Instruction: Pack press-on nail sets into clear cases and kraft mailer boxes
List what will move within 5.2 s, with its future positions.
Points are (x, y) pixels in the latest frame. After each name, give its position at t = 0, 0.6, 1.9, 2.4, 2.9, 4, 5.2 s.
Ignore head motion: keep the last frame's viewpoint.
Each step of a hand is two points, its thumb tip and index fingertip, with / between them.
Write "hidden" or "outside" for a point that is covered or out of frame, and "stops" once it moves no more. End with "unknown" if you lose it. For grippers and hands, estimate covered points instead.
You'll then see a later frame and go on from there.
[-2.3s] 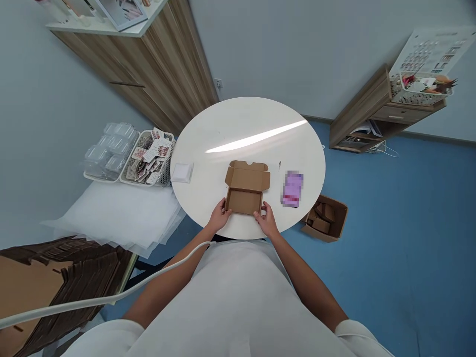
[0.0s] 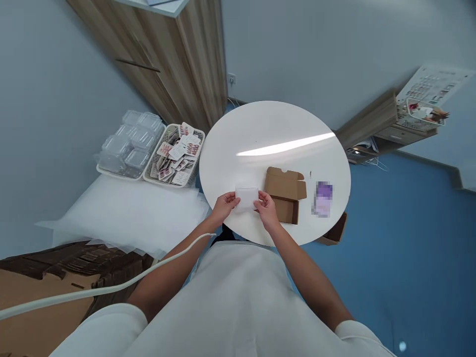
kraft mailer box: (285, 199) (285, 199) (284, 194) (284, 206) (278, 207) (271, 210) (269, 211)
white foam-wrapped packet: (247, 197) (282, 208) (282, 206) hidden hidden hidden hidden
left hand: (241, 199)/(241, 195) (276, 215)/(279, 205) (264, 179)/(270, 184) (264, 193)/(271, 198) (268, 214)/(259, 203) (257, 209)/(254, 196) (254, 209)/(254, 200)
right hand: (255, 201)/(258, 192) (291, 214)/(288, 207) (315, 186)/(299, 185) (317, 200)/(299, 200) (295, 213)/(294, 208) (291, 211)/(286, 212) (287, 219)/(287, 208)

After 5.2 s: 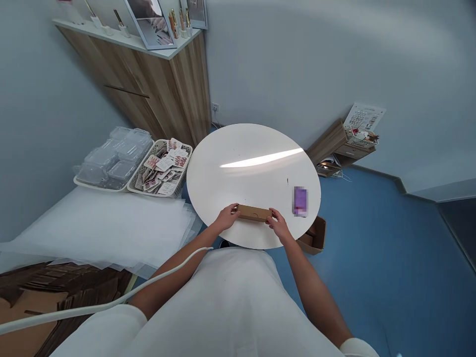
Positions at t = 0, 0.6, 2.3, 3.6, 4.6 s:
kraft mailer box: (254, 213) (259, 220) (361, 235) (326, 224) hidden
left hand: (239, 212)/(239, 204) (244, 232)/(246, 222) (358, 232)/(345, 226) (256, 223)/(252, 219) (171, 206)/(167, 202)
right hand: (269, 217)/(269, 208) (272, 230)/(276, 222) (360, 248)/(369, 253) (292, 207)/(299, 202) (193, 202)/(187, 198)

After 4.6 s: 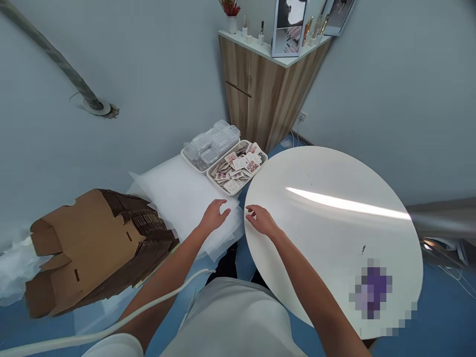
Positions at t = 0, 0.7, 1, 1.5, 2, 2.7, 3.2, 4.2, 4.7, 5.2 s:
press-on nail card: hidden (224, 176) (224, 174) (223, 174) (239, 192) (293, 265) (293, 262) (265, 230) (255, 221) (255, 220)
left hand: (230, 210)/(228, 202) (220, 181)/(224, 173) (221, 180)/(224, 170) (220, 176)/(221, 171) (235, 186)/(237, 185) (290, 271)/(289, 269) (287, 265)/(283, 264) (256, 240)/(259, 222) (248, 229)/(251, 214) (247, 227)/(251, 212)
right hand: (248, 217)/(245, 209) (224, 180)/(227, 172) (222, 175)/(224, 168) (222, 173)/(227, 170) (247, 199)/(246, 195) (306, 271)/(301, 264) (310, 254)/(301, 246) (264, 241)/(275, 227) (256, 232)/(265, 218) (256, 232)/(267, 222)

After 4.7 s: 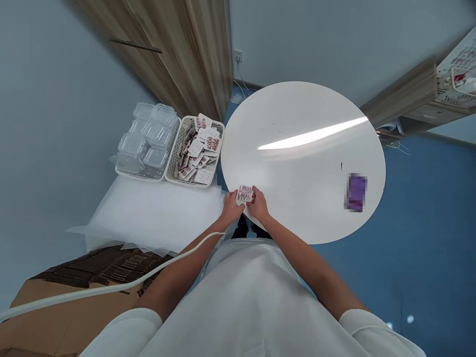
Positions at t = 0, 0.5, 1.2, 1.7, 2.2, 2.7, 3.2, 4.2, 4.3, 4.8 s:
press-on nail card: (245, 194) (244, 194) (239, 177) stops
clear hinged plastic case: hidden hidden hidden hidden hidden hidden hidden (128, 167) (128, 167) (128, 178)
right hand: (250, 204)/(252, 187) (250, 204)/(256, 190) (244, 188)/(249, 174) (244, 188)/(250, 175) (258, 204)/(259, 190) (239, 223)/(234, 217) (187, 233)/(184, 227) (131, 180)/(134, 161) (131, 181)/(133, 162) (137, 186)/(138, 168)

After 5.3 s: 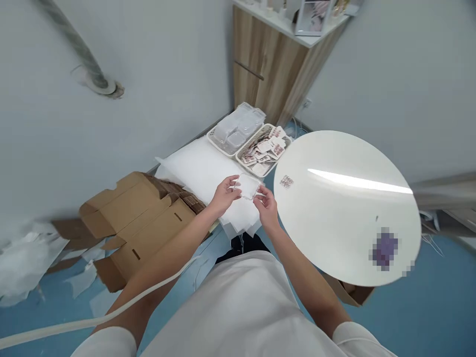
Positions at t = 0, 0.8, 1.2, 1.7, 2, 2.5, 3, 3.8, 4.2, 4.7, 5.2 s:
clear hinged plastic case: (248, 188) (323, 249) (337, 246) (344, 236) (339, 239) (339, 238) (342, 235) (348, 238) (347, 239) (351, 239) (347, 241)
left hand: (242, 191)/(239, 178) (323, 244)/(329, 228) (341, 232)/(334, 219) (347, 234)/(339, 234) (343, 238)/(338, 236) (328, 249)/(339, 227) (332, 243)/(338, 223) (339, 246)/(345, 224) (340, 248)/(343, 225) (343, 250)/(344, 225) (337, 241)/(338, 227)
right hand: (255, 198)/(259, 186) (336, 247)/(332, 239) (353, 254)/(351, 252) (352, 247)/(351, 245) (352, 242)/(349, 236) (355, 243)/(351, 242) (342, 255)/(348, 237) (347, 255)/(355, 241) (345, 255)/(352, 242) (351, 258)/(358, 243) (351, 258)/(355, 243)

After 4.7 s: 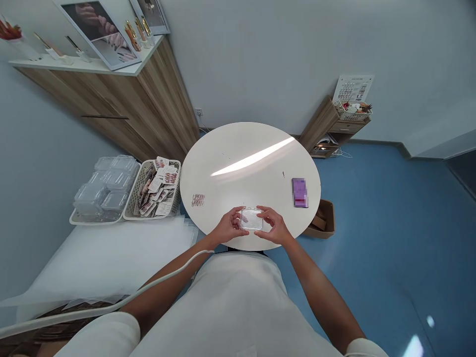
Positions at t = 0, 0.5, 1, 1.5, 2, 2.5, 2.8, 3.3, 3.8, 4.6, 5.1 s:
clear hinged plastic case: (252, 219) (252, 222) (253, 220) (252, 218) (251, 217) (250, 215) (252, 212) (259, 208) (256, 211) (253, 211) (253, 211)
left hand: (248, 236)/(246, 209) (244, 230)/(245, 213) (245, 234)/(246, 218) (243, 235)/(245, 218) (243, 234)/(244, 218) (245, 231)/(244, 216) (248, 228)/(246, 214) (257, 223)/(253, 211) (250, 217)/(248, 214) (246, 219)/(246, 209) (246, 219)/(245, 209)
right hand: (257, 236)/(257, 219) (258, 236)/(257, 220) (261, 213)/(259, 213) (260, 209)/(256, 211) (264, 209)/(256, 212) (263, 225)/(264, 218) (264, 217)/(265, 210) (269, 214)/(268, 204) (266, 214)/(265, 206) (262, 219)/(260, 208) (261, 219)/(260, 208)

